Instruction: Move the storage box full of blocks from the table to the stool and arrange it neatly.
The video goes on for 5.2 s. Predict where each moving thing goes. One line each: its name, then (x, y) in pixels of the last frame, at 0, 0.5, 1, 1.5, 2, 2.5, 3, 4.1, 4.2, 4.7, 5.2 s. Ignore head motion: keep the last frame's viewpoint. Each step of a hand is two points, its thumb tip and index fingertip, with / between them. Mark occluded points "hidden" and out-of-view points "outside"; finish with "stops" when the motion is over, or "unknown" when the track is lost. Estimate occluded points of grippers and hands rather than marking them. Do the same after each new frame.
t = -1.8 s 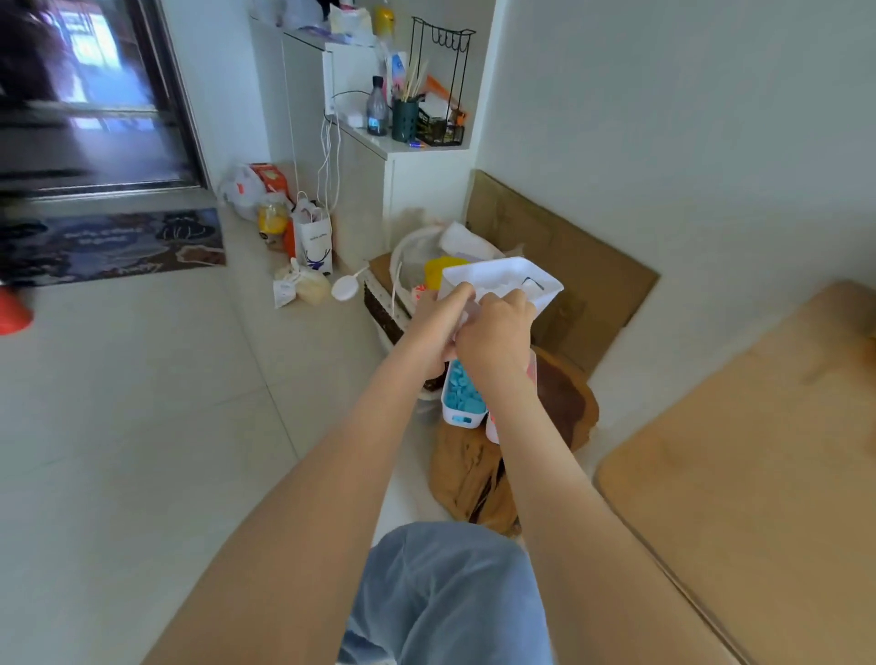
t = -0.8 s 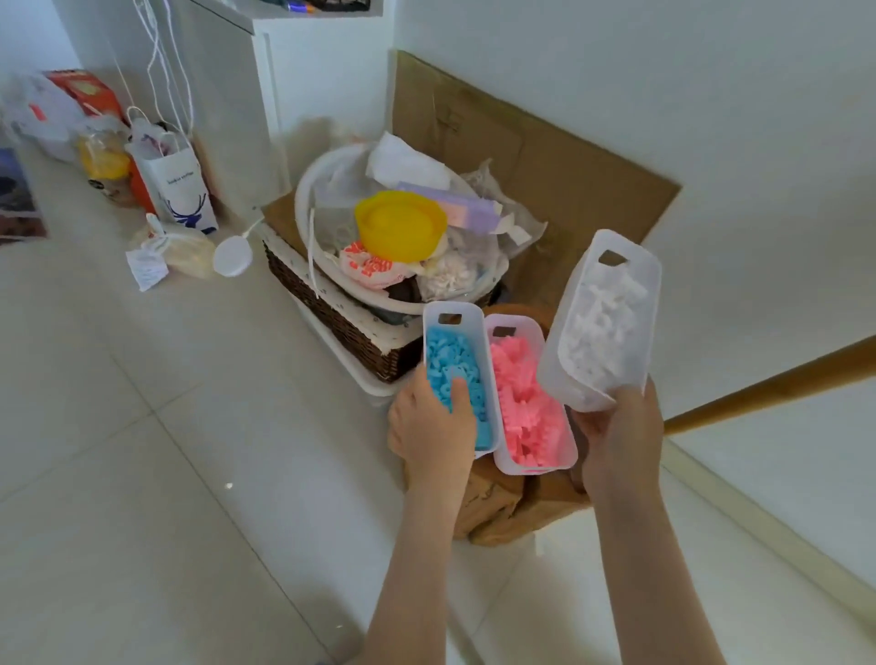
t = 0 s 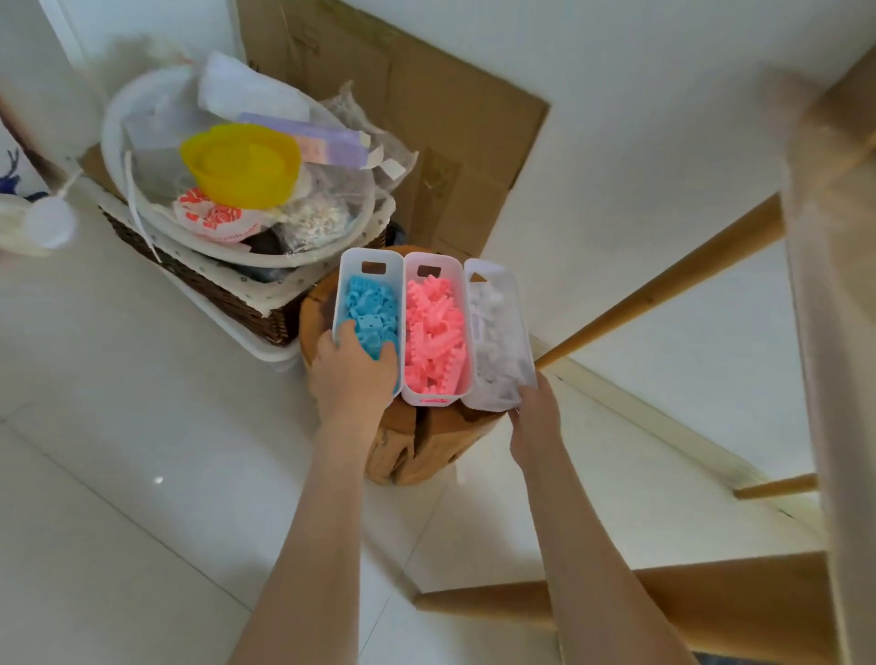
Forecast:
left hand: (384, 336)/(344, 318) (393, 339)/(349, 314) (382, 350)/(380, 336) (579, 529)/(576, 399) unknown
right hand: (516, 383)/(515, 360) (524, 389)/(550, 367) (443, 420)/(455, 341) outside unknown

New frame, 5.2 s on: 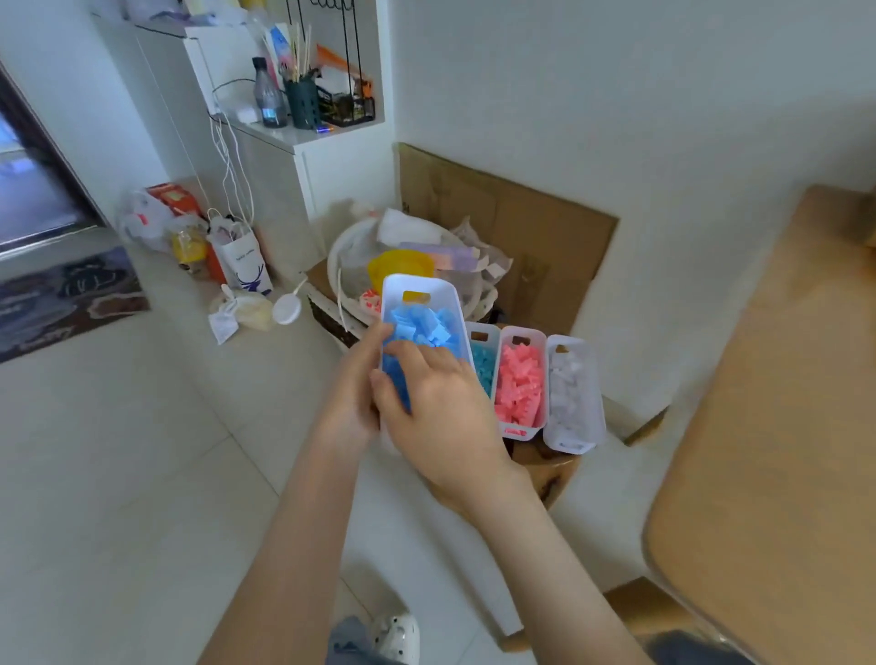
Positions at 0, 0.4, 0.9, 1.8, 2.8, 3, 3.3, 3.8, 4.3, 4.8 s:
white box of light blue blocks: (423, 340) (430, 348) (474, 353) (477, 354) (487, 352) (497, 352) (484, 348) (441, 348) (415, 352) (416, 364)
left hand: (396, 329)/(425, 336) (415, 332)/(431, 335) (459, 339)/(473, 345) (470, 351)/(471, 339) (478, 345)/(482, 341) (485, 347)/(489, 336) (467, 347)/(474, 335) (427, 343)/(431, 337) (398, 353)/(402, 342) (399, 360)/(402, 353)
right hand: (380, 368)/(389, 351) (443, 354)/(446, 329) (503, 356)/(501, 347) (495, 368)/(500, 352) (511, 367)/(517, 360) (520, 371)/(525, 367) (508, 362)/(510, 363) (459, 423)/(467, 399) (463, 413)/(474, 396) (471, 416)/(470, 403)

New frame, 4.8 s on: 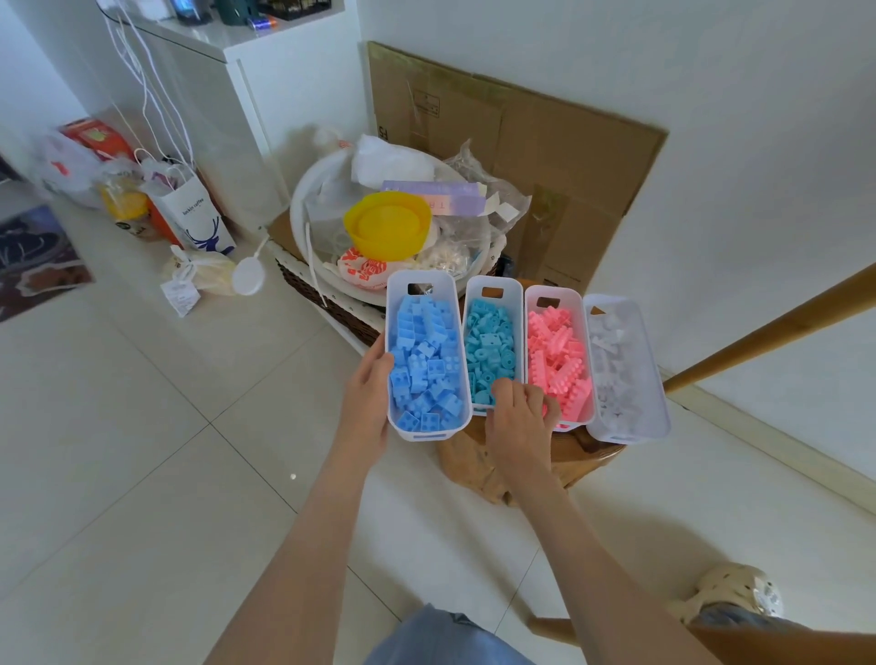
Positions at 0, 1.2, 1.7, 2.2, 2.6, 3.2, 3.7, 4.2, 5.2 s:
white box of teal blocks: (493, 344) (479, 366) stops
white box of light blue blocks: (426, 355) (497, 339) (497, 336) (493, 335) (507, 325) (531, 333) (538, 335) (536, 335) (545, 361)
left hand: (401, 349)/(403, 336) (467, 321)/(475, 311) (468, 327)/(475, 316) (478, 338)/(473, 318) (486, 346)/(496, 317) (505, 354)/(506, 328) (516, 368)/(511, 335) (516, 366)/(504, 332) (476, 331)/(554, 296)
right hand: (498, 408)/(495, 391) (529, 350)/(522, 370) (525, 352)/(523, 358) (514, 352)/(520, 341) (532, 355)/(538, 342) (556, 371)/(559, 351) (565, 366)/(567, 359) (554, 363)/(572, 353) (590, 385)/(502, 312)

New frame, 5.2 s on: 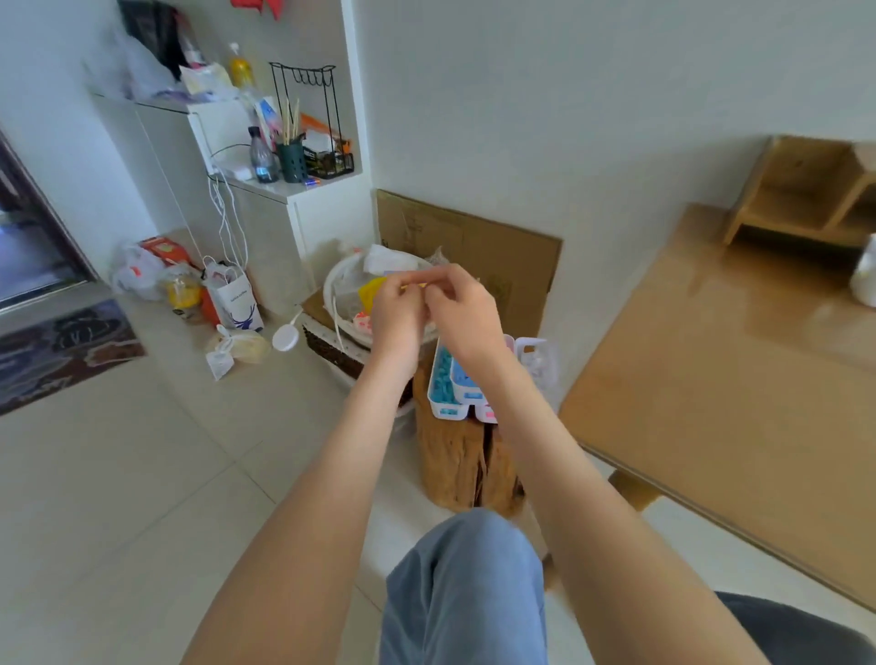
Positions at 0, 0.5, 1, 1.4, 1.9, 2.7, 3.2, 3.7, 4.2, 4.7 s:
white box of light blue blocks: (467, 384) (467, 384) (467, 384) (467, 384) (467, 384) (467, 384) (467, 384) (467, 384) (476, 348) (483, 348)
white box of yellow blocks: (865, 271) (865, 271) outside outside outside (468, 227) (413, 247) (469, 281) (524, 341) (523, 345)
left hand: (415, 292)/(436, 279) (768, 250)/(777, 261) (851, 297)/(842, 310) (843, 290)/(832, 301) (784, 273)/(774, 286) (445, 233)/(443, 255) (401, 279)/(429, 282) (437, 314)/(452, 318) (463, 376)/(460, 363) (469, 376)/(468, 350)
right hand: (436, 291)/(417, 278) (779, 254)/(776, 232) outside outside (825, 243)/(862, 246) (466, 283)/(482, 270) (443, 274)/(463, 261) (493, 323)/(489, 314) (550, 376)/(543, 366) (541, 387)/(538, 368)

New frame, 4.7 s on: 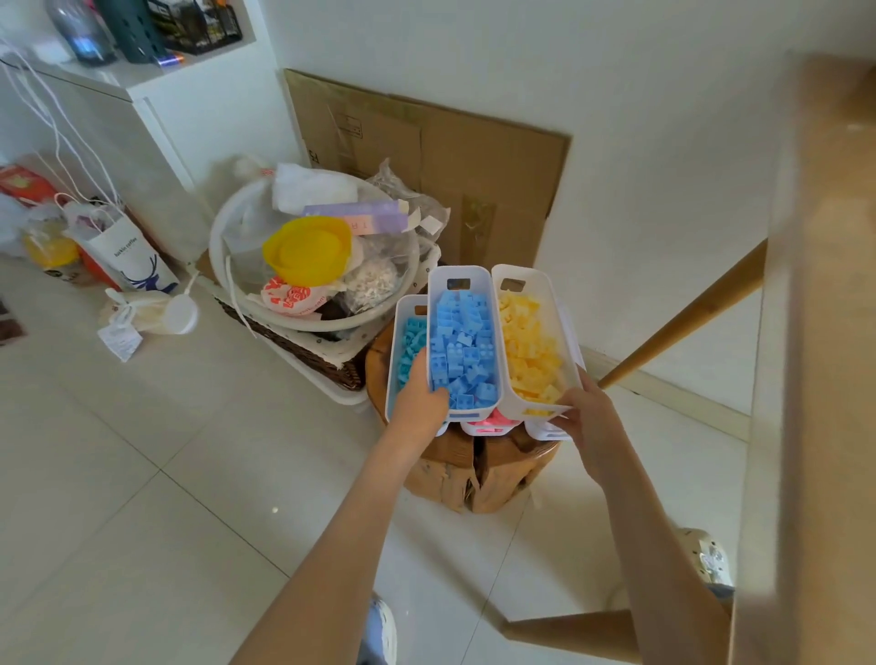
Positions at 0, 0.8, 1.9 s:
right hand: (556, 394)/(548, 360) (538, 389)/(539, 346) (567, 388)/(559, 373)

